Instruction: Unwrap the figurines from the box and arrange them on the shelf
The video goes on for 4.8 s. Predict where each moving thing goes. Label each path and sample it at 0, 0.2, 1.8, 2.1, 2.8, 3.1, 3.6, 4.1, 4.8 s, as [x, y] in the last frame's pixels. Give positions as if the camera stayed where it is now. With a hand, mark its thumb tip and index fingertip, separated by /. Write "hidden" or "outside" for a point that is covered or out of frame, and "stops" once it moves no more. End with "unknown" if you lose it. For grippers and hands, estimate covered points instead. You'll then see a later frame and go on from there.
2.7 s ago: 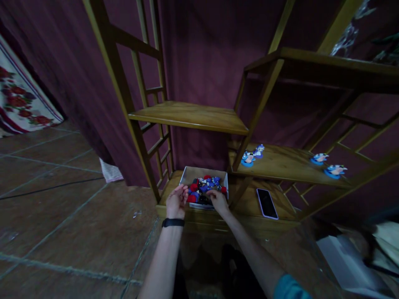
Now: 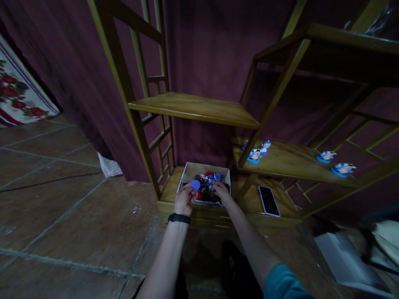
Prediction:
round purple figurine base: [195, 185] [201, 187] [211, 191] [211, 191] [211, 193] [212, 193] [211, 194] [213, 194] [215, 197]
left hand: [193, 189]/[191, 184] [200, 190]/[198, 185] [216, 194]/[213, 190] [216, 195]/[212, 190] [215, 193]/[211, 191] [215, 193]/[213, 191] [214, 195]/[210, 193] stops
right hand: [213, 186]/[211, 184] [220, 187]/[218, 186] [219, 193]/[219, 188] [219, 193]/[219, 188] [218, 194]/[217, 188] [218, 193]/[218, 188] [218, 195]/[216, 189] [219, 194]/[219, 184] [218, 192]/[217, 191]

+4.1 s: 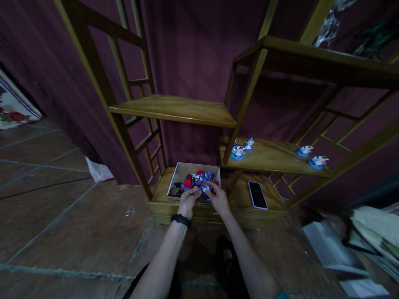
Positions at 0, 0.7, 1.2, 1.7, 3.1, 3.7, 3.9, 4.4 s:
right hand: [207, 191]/[207, 182] [205, 190]/[205, 188] [205, 191]/[204, 190] [207, 189]/[207, 187] [204, 191]/[204, 186] stops

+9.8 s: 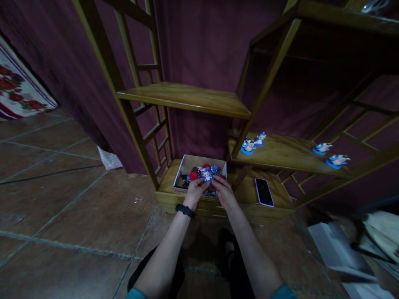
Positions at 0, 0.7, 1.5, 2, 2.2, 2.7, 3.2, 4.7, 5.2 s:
left hand: [212, 183]/[211, 181] [211, 182]/[210, 182] [210, 183]/[205, 181] [205, 181]/[204, 181] [205, 181]/[203, 180] [205, 182]/[202, 178] [204, 182]/[203, 179] [208, 183]/[207, 181] [209, 183]/[208, 181]

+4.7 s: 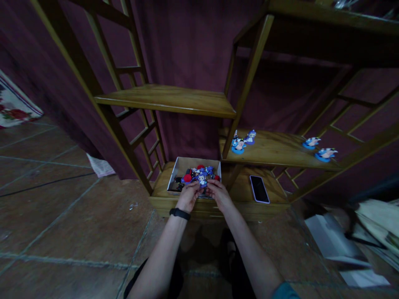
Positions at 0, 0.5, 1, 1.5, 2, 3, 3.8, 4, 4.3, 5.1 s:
left hand: [201, 185]/[201, 183] [202, 185]/[201, 182] [200, 184]/[201, 182] [196, 183]/[200, 183] [194, 182]/[200, 182] [199, 180]/[200, 182] [196, 177]/[203, 187] [198, 178]/[202, 191] unknown

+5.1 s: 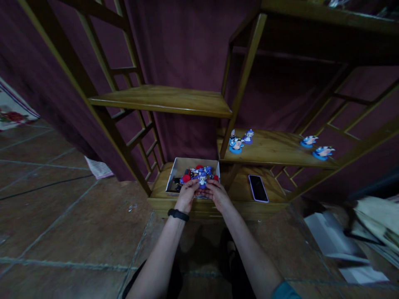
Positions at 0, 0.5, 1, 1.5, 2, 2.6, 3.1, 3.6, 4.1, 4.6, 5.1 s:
round purple figurine base: [203, 186] [203, 187] [204, 186] [202, 187] [202, 187] [202, 186] [202, 187] [202, 185] [203, 185] [202, 186] [205, 194]
left hand: [201, 184]/[200, 181] [201, 185]/[200, 182] [206, 187]/[204, 181] [207, 189]/[202, 183] [208, 189]/[203, 186] [208, 189]/[205, 184] [209, 192]/[207, 186] [208, 189]/[204, 182] [208, 189]/[204, 183] [201, 187]/[201, 184] [206, 194]/[201, 188]
right hand: [206, 184]/[207, 183] [207, 184]/[208, 183] [208, 184]/[209, 182] [207, 184]/[207, 184] [207, 184]/[208, 185] [206, 184]/[206, 183] [206, 184]/[205, 183] [207, 183]/[206, 182] [208, 183]/[208, 182] [207, 186]/[206, 183] [210, 193]/[209, 188]

